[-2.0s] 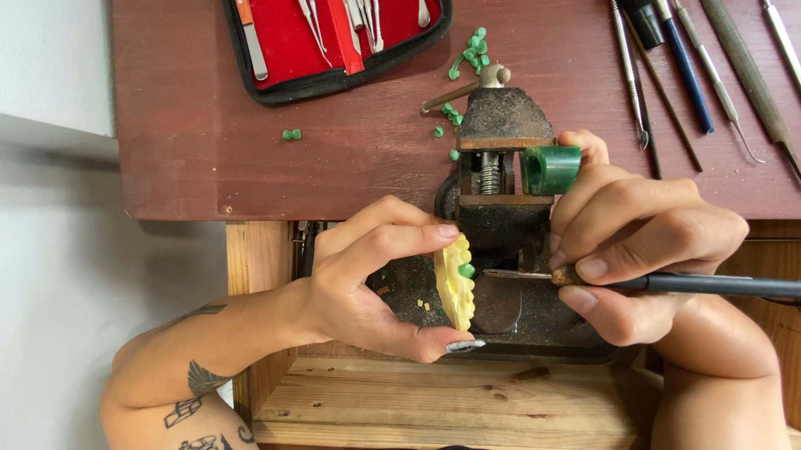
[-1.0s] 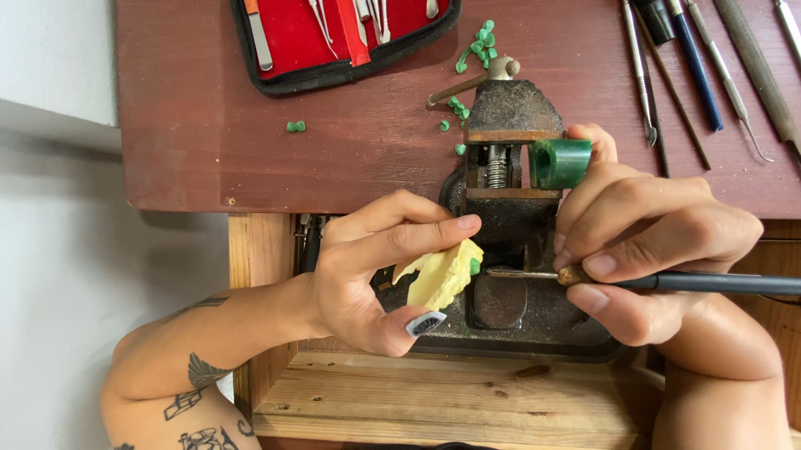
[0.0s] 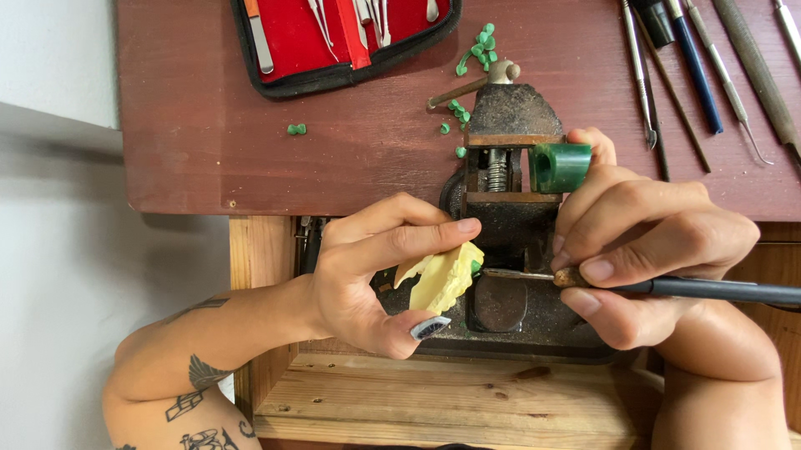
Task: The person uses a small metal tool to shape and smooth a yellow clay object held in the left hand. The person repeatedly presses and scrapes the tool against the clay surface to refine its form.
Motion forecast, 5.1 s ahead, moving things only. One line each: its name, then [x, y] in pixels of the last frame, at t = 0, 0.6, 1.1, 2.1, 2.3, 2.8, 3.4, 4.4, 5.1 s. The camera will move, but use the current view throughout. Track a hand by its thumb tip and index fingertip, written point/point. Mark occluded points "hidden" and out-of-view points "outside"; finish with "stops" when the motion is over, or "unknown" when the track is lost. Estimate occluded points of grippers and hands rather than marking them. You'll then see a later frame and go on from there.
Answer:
yellow dental model with green wax tooth: [443, 278] [442, 277] [432, 267] [450, 281] [451, 281] [464, 272] [447, 249] [443, 263] [444, 264]
wax pen with dark handle and metal tip: [651, 285] [653, 279] [698, 234] [724, 154] stops
left hand: [417, 335]/[464, 227] [417, 335]/[464, 227] [398, 299]/[460, 229] [452, 349]/[447, 230] [449, 340]/[447, 234] [475, 317]/[451, 245] [443, 262]/[429, 247] [431, 272]/[433, 249] [433, 275]/[434, 251]
right hand: [569, 296]/[604, 283] [587, 284]/[617, 271] [683, 245]/[699, 217] [696, 164]/[723, 130] [694, 163]/[723, 132] [699, 157]/[725, 130] [696, 155]/[722, 128] stops

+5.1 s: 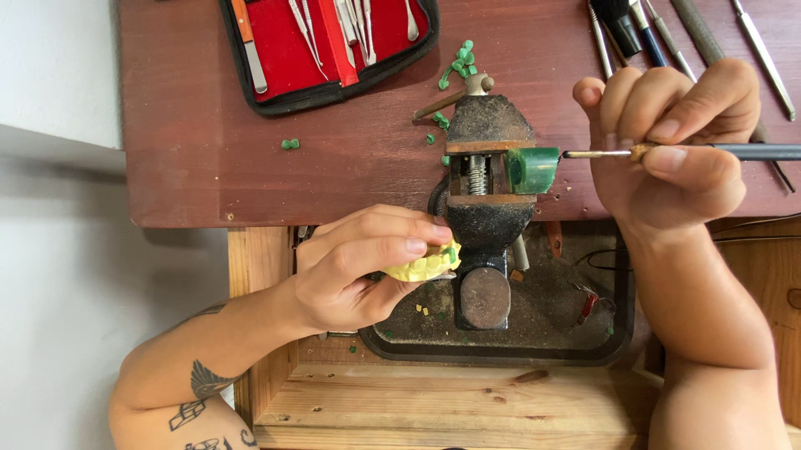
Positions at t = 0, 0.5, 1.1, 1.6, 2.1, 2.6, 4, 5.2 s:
yellow dental model with green wax tooth: [427, 262] [418, 260] [423, 261] [399, 252] [405, 253] [439, 260] [444, 285] [448, 287]
wax pen with dark handle and metal tip: [686, 153] [688, 154] [689, 154] [689, 154] [688, 153] [688, 153] [652, 242] [607, 279]
left hand: [418, 273]/[417, 250] [410, 281]/[407, 244] [421, 272]/[411, 240] [396, 268]/[386, 246] [383, 290]/[376, 275] [437, 291]/[430, 223] [457, 336]/[443, 245] [463, 327]/[446, 249]
right hand: [657, 158]/[676, 132] [658, 159]/[677, 134] [656, 159]/[678, 134] [657, 159]/[678, 133] [658, 159]/[677, 134] [656, 158]/[677, 133] [605, 263]/[639, 233] [551, 294]/[574, 276]

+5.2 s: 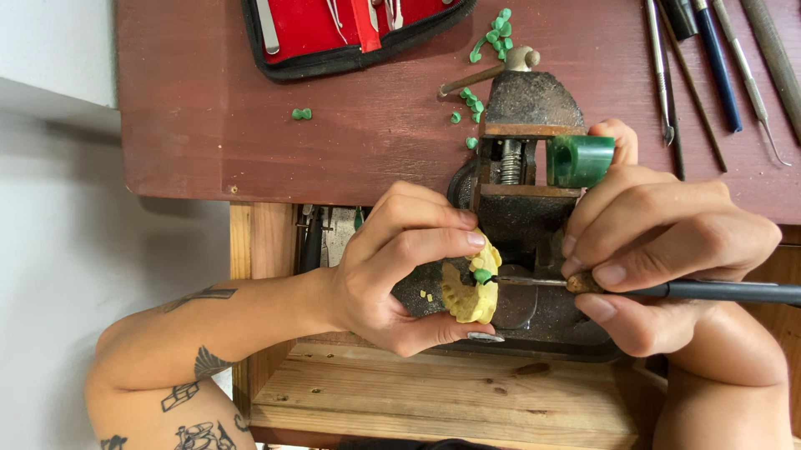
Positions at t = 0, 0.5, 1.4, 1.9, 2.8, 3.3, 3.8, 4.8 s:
right hand: [586, 300]/[616, 283] [585, 300]/[614, 288] [587, 299]/[614, 284] [597, 299]/[622, 280] [592, 301]/[620, 287] [590, 302]/[619, 290] [602, 295]/[625, 277] [588, 298]/[616, 284]

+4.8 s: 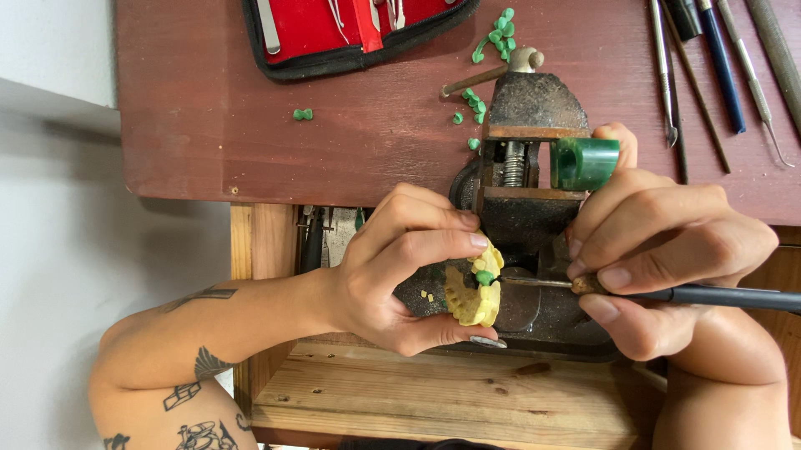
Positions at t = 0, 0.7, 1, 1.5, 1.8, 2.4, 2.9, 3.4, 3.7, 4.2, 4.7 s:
yellow dental model with green wax tooth: [476, 288] [476, 287] [476, 288] [445, 275] [455, 273] [464, 283] stops
left hand: [491, 336]/[477, 245] [491, 337]/[477, 245] [491, 337]/[477, 245] [433, 288]/[451, 260] [441, 279]/[463, 236] [431, 277]/[474, 255] [450, 283]/[472, 257] [441, 291]/[474, 258] [438, 292]/[474, 258] [435, 280]/[473, 261] [433, 281]/[474, 264]
right hand: [591, 301]/[619, 287] [592, 299]/[618, 290] [594, 300]/[620, 287] [618, 299]/[648, 281] [621, 294]/[643, 274] [612, 294]/[629, 281] [599, 296]/[626, 278] [598, 295]/[630, 277] [598, 296]/[626, 281] [605, 289]/[638, 278] [609, 289]/[631, 266]

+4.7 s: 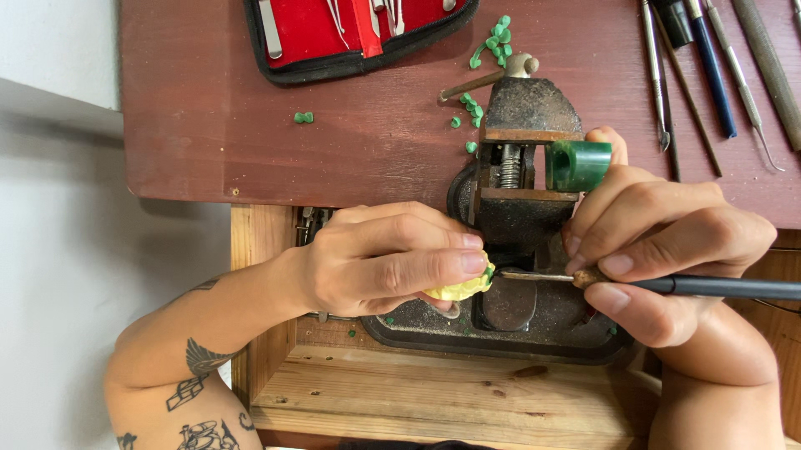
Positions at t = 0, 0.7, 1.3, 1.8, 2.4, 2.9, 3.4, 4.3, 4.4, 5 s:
yellow dental model with green wax tooth: [461, 284] [460, 285] [461, 285] [458, 285] [456, 255] [456, 270] [430, 237] [467, 256] stops
wax pen with dark handle and metal tip: [656, 284] [656, 284] [655, 285] [654, 286] [666, 269] [704, 240] [743, 159] [739, 158] [740, 160] [746, 159]
left hand: [432, 279]/[472, 263] [435, 283]/[473, 264] [433, 285]/[471, 262] [438, 287]/[469, 262] [430, 252]/[472, 225] [422, 257]/[470, 242] [455, 286]/[421, 190] [473, 313]/[462, 212] [473, 318]/[460, 213] [475, 310]/[462, 215]
right hand: [604, 288]/[625, 265] [606, 288]/[626, 269] [595, 285]/[627, 278] [594, 288]/[621, 277] [624, 278]/[656, 256] [727, 265]/[713, 224] [722, 164]/[747, 137] [717, 166]/[745, 139] stops

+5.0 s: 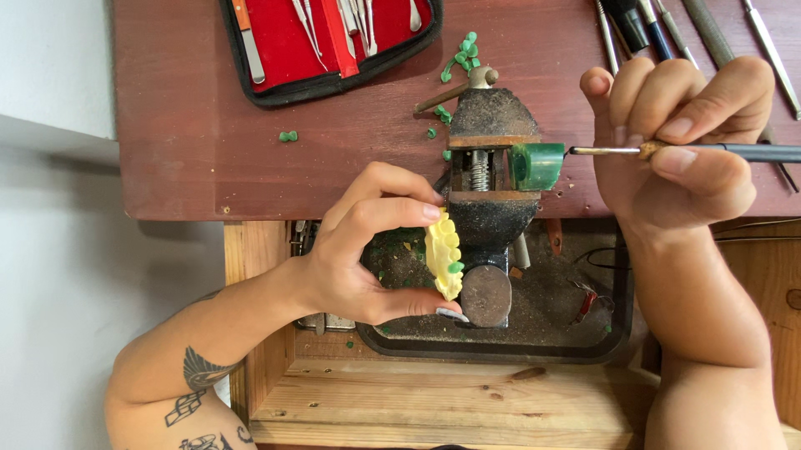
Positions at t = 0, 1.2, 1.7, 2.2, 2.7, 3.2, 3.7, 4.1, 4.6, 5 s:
wax pen with dark handle and metal tip: [691, 151] [708, 152] [705, 152] [706, 151] [642, 267] [617, 265] stops
left hand: [452, 308]/[431, 218] [454, 290]/[443, 215] [453, 293]/[441, 211] [456, 296]/[440, 209] [461, 309]/[442, 220] stops
right hand: [664, 158]/[689, 132] [664, 161]/[689, 135] [662, 160]/[689, 133] [661, 160]/[688, 134] [586, 282]/[614, 260] [566, 276]/[592, 262] stops

